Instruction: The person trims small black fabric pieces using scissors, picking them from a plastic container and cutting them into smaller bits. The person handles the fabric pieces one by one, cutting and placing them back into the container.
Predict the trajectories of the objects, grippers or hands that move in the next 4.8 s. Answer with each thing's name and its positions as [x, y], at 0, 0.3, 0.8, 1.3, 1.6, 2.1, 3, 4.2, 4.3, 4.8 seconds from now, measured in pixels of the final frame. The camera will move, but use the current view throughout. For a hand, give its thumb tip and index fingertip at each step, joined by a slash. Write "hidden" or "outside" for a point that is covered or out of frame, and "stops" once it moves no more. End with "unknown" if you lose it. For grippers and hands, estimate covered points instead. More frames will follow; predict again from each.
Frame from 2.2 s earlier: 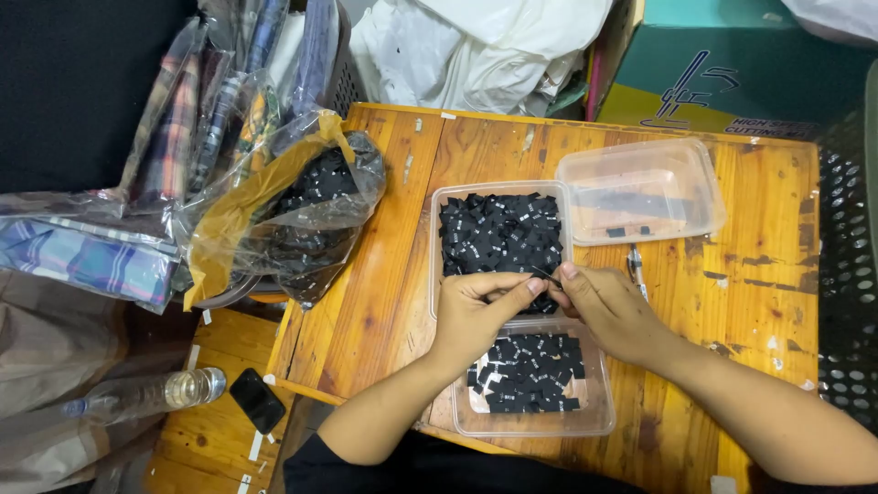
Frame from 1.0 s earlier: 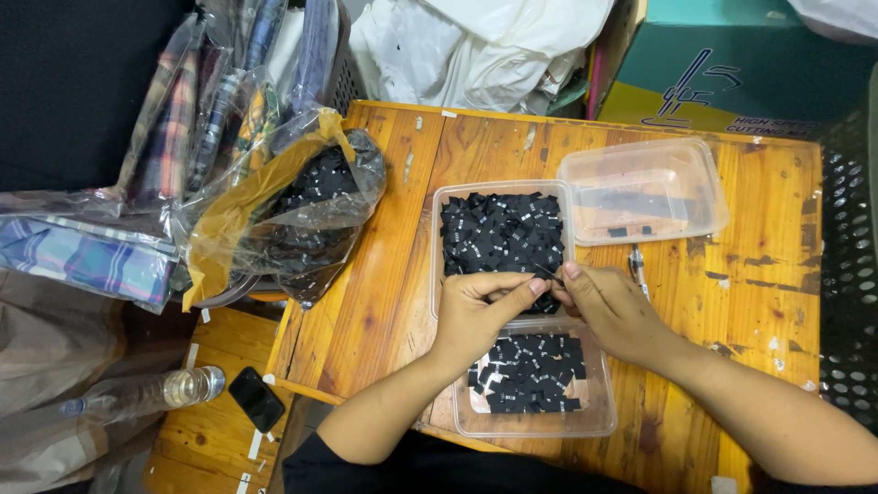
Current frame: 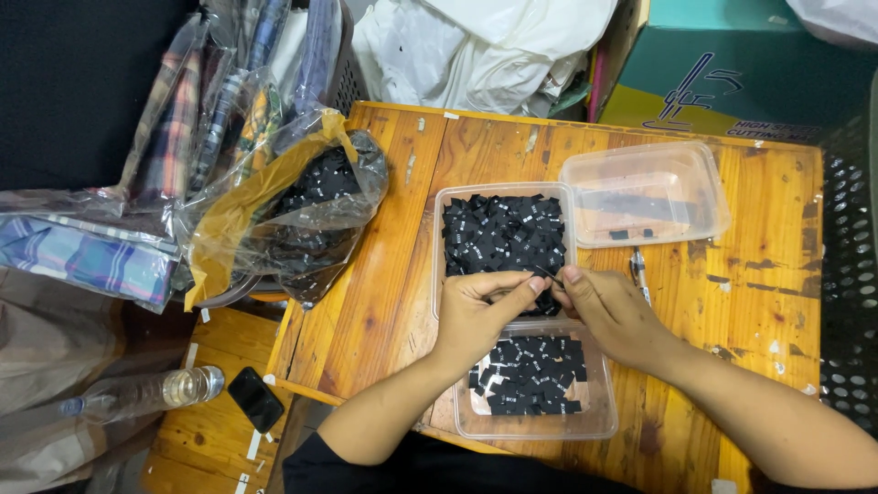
black thread snips: [554, 280] [556, 280] [557, 280] [580, 275] [589, 265] [592, 271] [588, 309] [580, 266] [581, 267] [589, 267]
small black fabric label: [545, 280] [544, 278] [545, 279] [541, 287] [547, 288] [549, 289] [543, 326] hidden hidden hidden
left hand: [545, 283]/[542, 272] [546, 280]/[543, 269] [545, 280]/[544, 270] [545, 286]/[550, 278] [538, 288]/[541, 279] [543, 292]/[543, 283] [499, 276]/[504, 272] [467, 248]/[474, 240] [459, 243]/[468, 234] [432, 248]/[439, 243]
right hand: [568, 265]/[566, 321] [573, 263]/[566, 320] [569, 262]/[567, 318] [545, 280]/[538, 270] [559, 269]/[551, 272] [555, 277]/[552, 279] [555, 310]/[545, 311] [549, 264]/[548, 258] [547, 265]/[546, 259] [562, 259]/[557, 258]

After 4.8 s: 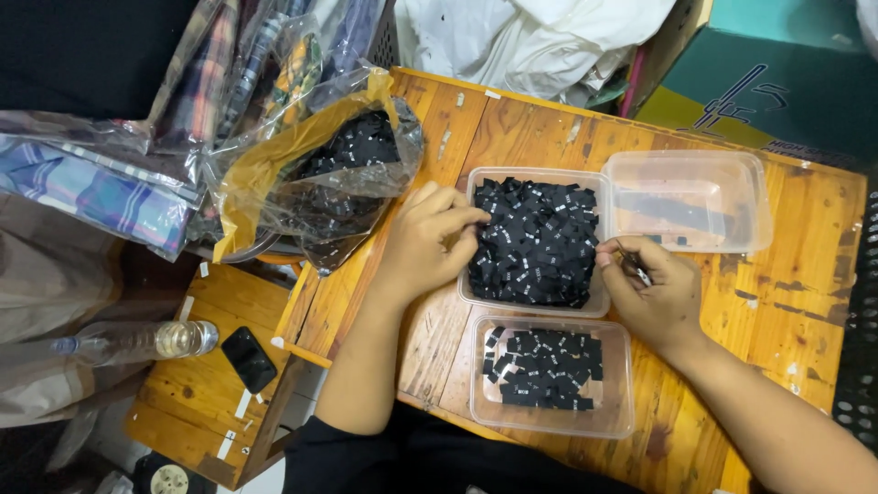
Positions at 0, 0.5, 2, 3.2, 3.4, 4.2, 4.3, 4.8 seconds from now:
left hand: [474, 228]/[483, 224] [471, 255]/[471, 246] [471, 238]/[481, 253] [496, 244]/[505, 244] [486, 247]/[500, 253] [497, 261]/[490, 254] [494, 259]/[496, 251] [531, 288]/[534, 284]

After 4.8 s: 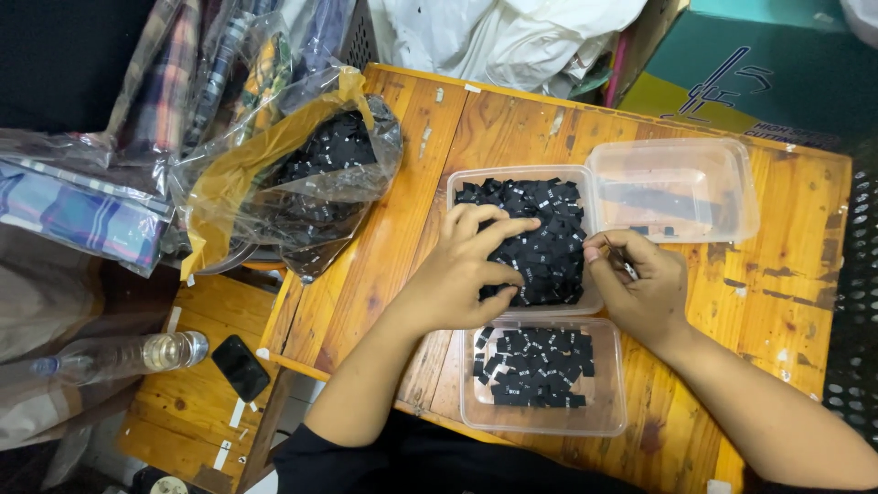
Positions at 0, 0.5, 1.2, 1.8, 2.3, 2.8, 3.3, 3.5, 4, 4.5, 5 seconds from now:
black thread snips: [621, 261] [613, 259] [614, 266] [586, 305] [570, 338] [613, 302] [613, 294] [612, 289] [604, 297] [584, 286] [577, 293]
left hand: [515, 290]/[519, 286] [522, 298]/[539, 290] [528, 277]/[522, 278] [521, 258]/[521, 272] [537, 289]/[535, 297] [551, 309]/[549, 278] [545, 294]/[537, 292] [543, 294]/[541, 293] [562, 303]/[558, 279] [545, 287]/[549, 276] [563, 296]/[566, 287]
right hand: [589, 248]/[587, 250] [579, 251]/[578, 253] [580, 252]/[579, 251] [563, 289]/[561, 276] [578, 324]/[548, 303] [581, 285]/[570, 286] [580, 281]/[571, 279] [582, 279]/[572, 277] [568, 283]/[564, 284] [602, 281]/[562, 280] [600, 276]/[579, 320]

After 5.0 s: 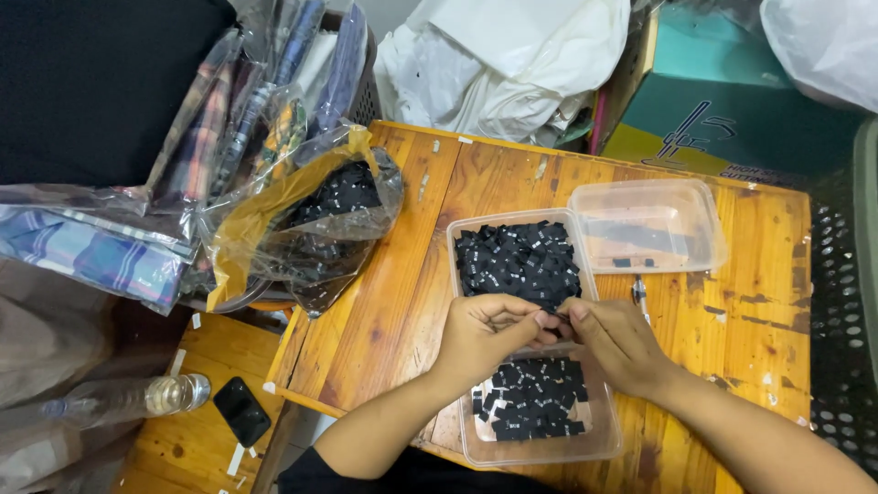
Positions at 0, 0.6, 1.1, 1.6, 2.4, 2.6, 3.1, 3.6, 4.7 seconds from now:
black thread snips: [564, 318] [566, 319] [563, 318] [563, 318] [563, 318] [563, 318] [576, 309] [604, 297] [607, 290]
left hand: [549, 320]/[551, 312] [550, 318]/[552, 310] [551, 318]/[553, 310] [550, 315]/[552, 307] [547, 313]/[552, 305] [547, 313]/[551, 305] [546, 311]/[553, 308] [554, 325]/[558, 318] [534, 306]/[541, 306]
right hand: [582, 302]/[568, 344] [581, 297]/[573, 348] [580, 299]/[582, 350] [576, 296]/[571, 347] [577, 295]/[572, 349] [576, 293]/[572, 348] [588, 286]/[568, 338] [564, 305]/[560, 298] [576, 297]/[573, 296]

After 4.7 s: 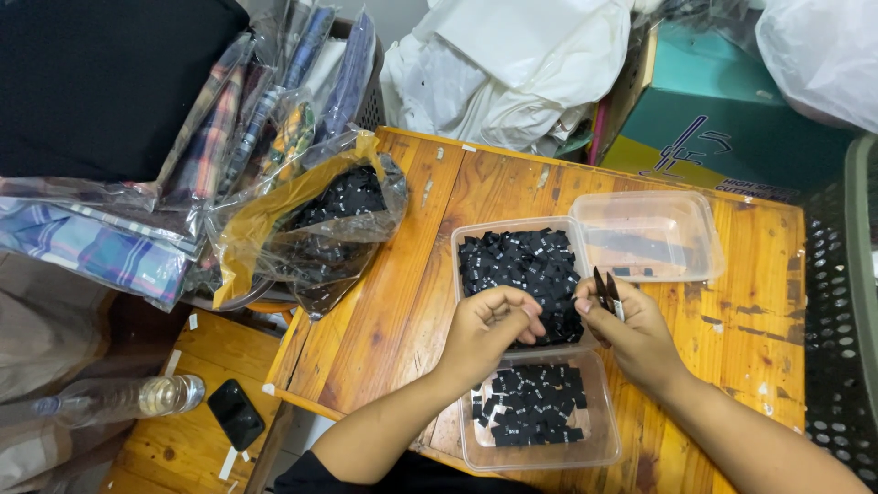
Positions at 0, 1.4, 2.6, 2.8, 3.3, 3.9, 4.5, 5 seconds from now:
black thread snips: [608, 295] [592, 307] [590, 323] [589, 325] [589, 314] [588, 319] [594, 330] [592, 332]
small black fabric label: hidden [556, 321] [550, 303] [550, 304] [548, 302] [556, 317] [549, 307] [549, 308]
left hand: [537, 310]/[543, 309] [553, 326]/[551, 321] [540, 315]/[546, 300] [542, 314]/[548, 302] [542, 316]/[547, 304] [556, 328]/[553, 306] [540, 310]/[543, 299] [539, 312]/[544, 298]
right hand: [577, 302]/[574, 300] [566, 307]/[554, 309] [562, 319]/[539, 302] [563, 318]/[542, 304] [572, 329]/[556, 296] [558, 316]/[552, 315] [560, 316]/[546, 295] [561, 317]/[550, 296]

